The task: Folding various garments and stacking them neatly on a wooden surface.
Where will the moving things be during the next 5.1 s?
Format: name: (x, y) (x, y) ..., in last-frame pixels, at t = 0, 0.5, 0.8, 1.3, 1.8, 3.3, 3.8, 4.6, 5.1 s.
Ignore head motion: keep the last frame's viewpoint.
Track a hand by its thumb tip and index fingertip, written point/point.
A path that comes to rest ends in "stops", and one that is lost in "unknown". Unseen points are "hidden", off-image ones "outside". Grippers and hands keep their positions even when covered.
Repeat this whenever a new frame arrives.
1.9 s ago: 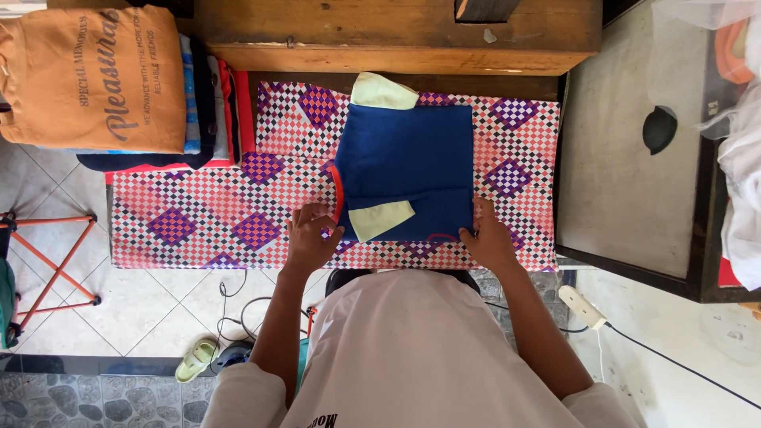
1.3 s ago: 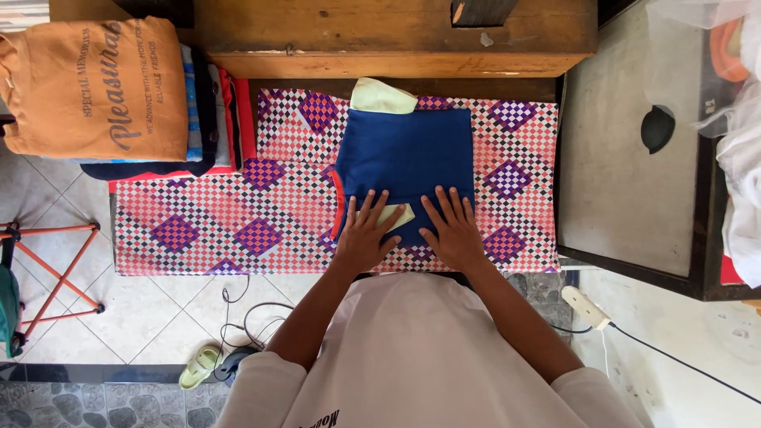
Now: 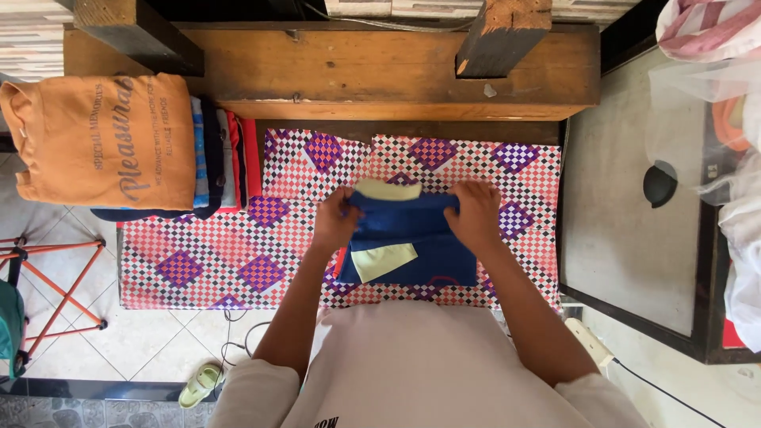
blue shirt with red collar: (407, 233) (409, 247) (407, 249) (408, 250) (389, 252) (415, 217) (414, 208) (412, 206) (411, 199)
left hand: (355, 210)/(356, 201) (367, 241)/(359, 230) (370, 234)/(356, 226) (427, 265)/(426, 232) (379, 223)/(387, 218) (381, 210)/(380, 207) (372, 206)/(376, 211) (373, 168)/(373, 181) (380, 198)/(360, 214)
right hand: (451, 208)/(451, 196) (454, 254)/(450, 248) (442, 256)/(449, 248) (450, 241)/(466, 232) (404, 257)/(405, 234) (447, 216)/(446, 220) (460, 217)/(450, 226) (458, 174)/(451, 181) (448, 196)/(460, 205)

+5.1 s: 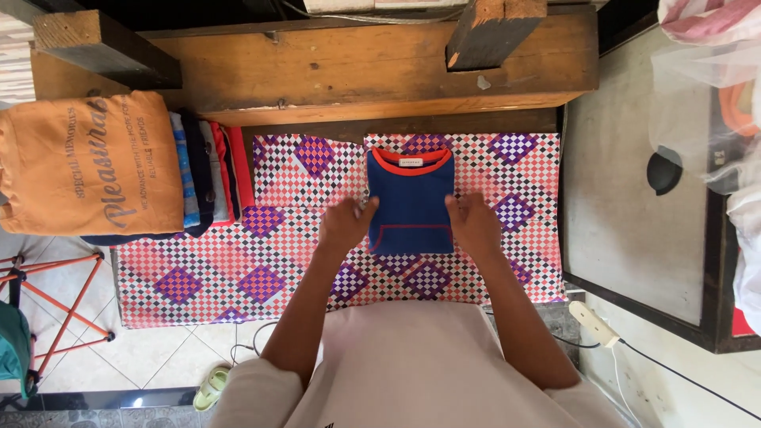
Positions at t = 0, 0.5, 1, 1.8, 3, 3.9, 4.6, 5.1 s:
blue shirt with red collar: (411, 202) (414, 207) (409, 230) (99, 162) (64, 159) (72, 166) stops
left hand: (379, 200)/(360, 217) (402, 242)/(400, 247) (378, 214)/(387, 209) (99, 203)/(89, 189) (74, 155)/(73, 121) (273, 324)/(283, 320) outside outside
right hand: (448, 194)/(461, 202) (434, 233)/(446, 235) (432, 250)/(454, 215) (106, 144)/(147, 117) (88, 155)/(83, 112) (315, 325)/(317, 315) (752, 357)/(746, 343) outside

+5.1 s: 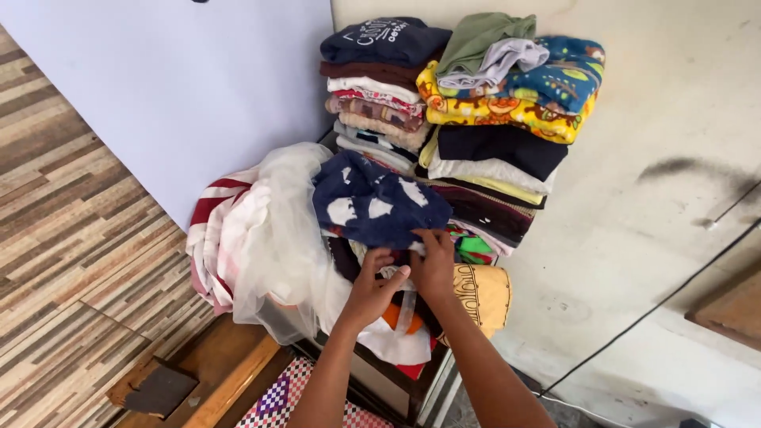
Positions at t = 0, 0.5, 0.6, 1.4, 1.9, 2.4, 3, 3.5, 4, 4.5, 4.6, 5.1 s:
navy polar bear print fleece top: (378, 204) (353, 295) (325, 347) outside outside outside outside outside outside outside outside outside
left hand: (408, 267)/(389, 247) (363, 349)/(361, 322) (335, 411)/(336, 379) outside outside outside outside outside outside outside outside outside
right hand: (416, 252)/(414, 231) (450, 328)/(448, 314) (476, 378)/(408, 312) outside outside outside outside outside outside outside outside outside

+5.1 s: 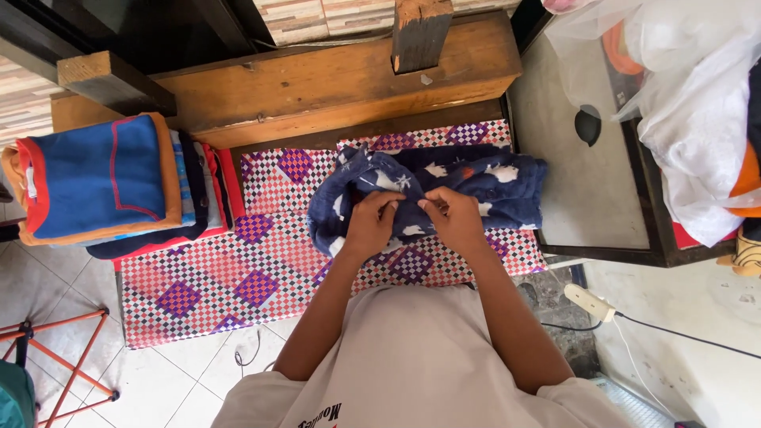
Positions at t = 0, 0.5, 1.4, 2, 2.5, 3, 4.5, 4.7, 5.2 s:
navy polar bear print fleece top: (423, 194) (422, 194) (415, 200) (408, 200) stops
left hand: (393, 202)/(405, 196) (402, 203)/(406, 198) (424, 217)/(422, 225) (403, 200)/(407, 194) (409, 205)/(419, 196) (411, 207)/(419, 201) (430, 226)/(424, 209) (434, 209)/(432, 197) (433, 203)/(440, 190)
right hand: (423, 202)/(425, 197) (422, 206)/(420, 206) (438, 183)/(435, 169) (428, 205)/(423, 202) (430, 208)/(427, 210) (433, 203)/(434, 206) (430, 225)/(435, 219) (447, 215)/(447, 201) (464, 205)/(457, 202)

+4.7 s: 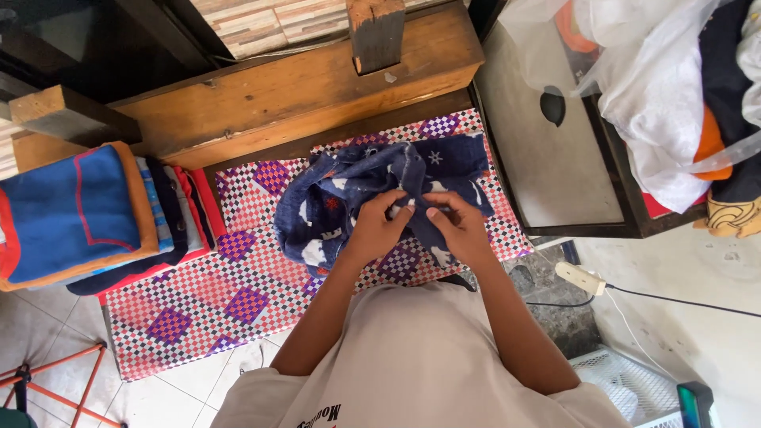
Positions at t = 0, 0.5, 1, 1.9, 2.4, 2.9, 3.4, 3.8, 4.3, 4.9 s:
left hand: (413, 206)/(409, 195) (408, 201)/(414, 187) (410, 205)/(419, 193) (411, 211)/(409, 202) (405, 202)/(405, 219) (408, 218)/(406, 206) (374, 196)/(357, 199) (360, 195)/(366, 187) (330, 188)/(330, 175) (369, 191)/(367, 189)
right hand: (426, 211)/(424, 197) (440, 199)/(432, 197) (433, 200)/(432, 200) (429, 213)/(426, 204) (415, 228)/(414, 209) (443, 208)/(429, 197) (460, 190)/(461, 180) (499, 160)/(507, 149) (470, 170)/(463, 159) (404, 196)/(426, 151)

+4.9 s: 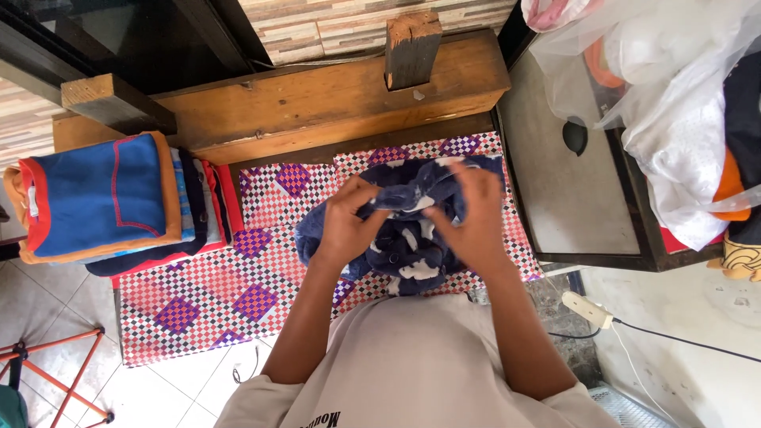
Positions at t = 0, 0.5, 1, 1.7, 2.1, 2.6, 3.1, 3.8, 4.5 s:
navy polar bear print fleece top: (402, 222) (411, 224) (414, 227) (417, 219) (409, 214) (404, 218) (405, 201) (396, 197) (400, 205)
left hand: (391, 201)/(390, 199) (392, 217)/(389, 200) (406, 223)/(406, 205) (359, 205)/(360, 208) (379, 197)/(384, 194) (362, 207)/(352, 177) (364, 191)/(374, 184) (353, 200)/(336, 176) (354, 197)/(331, 169)
right hand: (425, 209)/(450, 168) (436, 193)/(441, 195) (421, 208)/(417, 194) (497, 171)/(500, 176) (429, 202)/(457, 164) (434, 191)/(433, 195) (436, 176)/(462, 152) (430, 203)/(426, 205) (384, 258)/(399, 231)

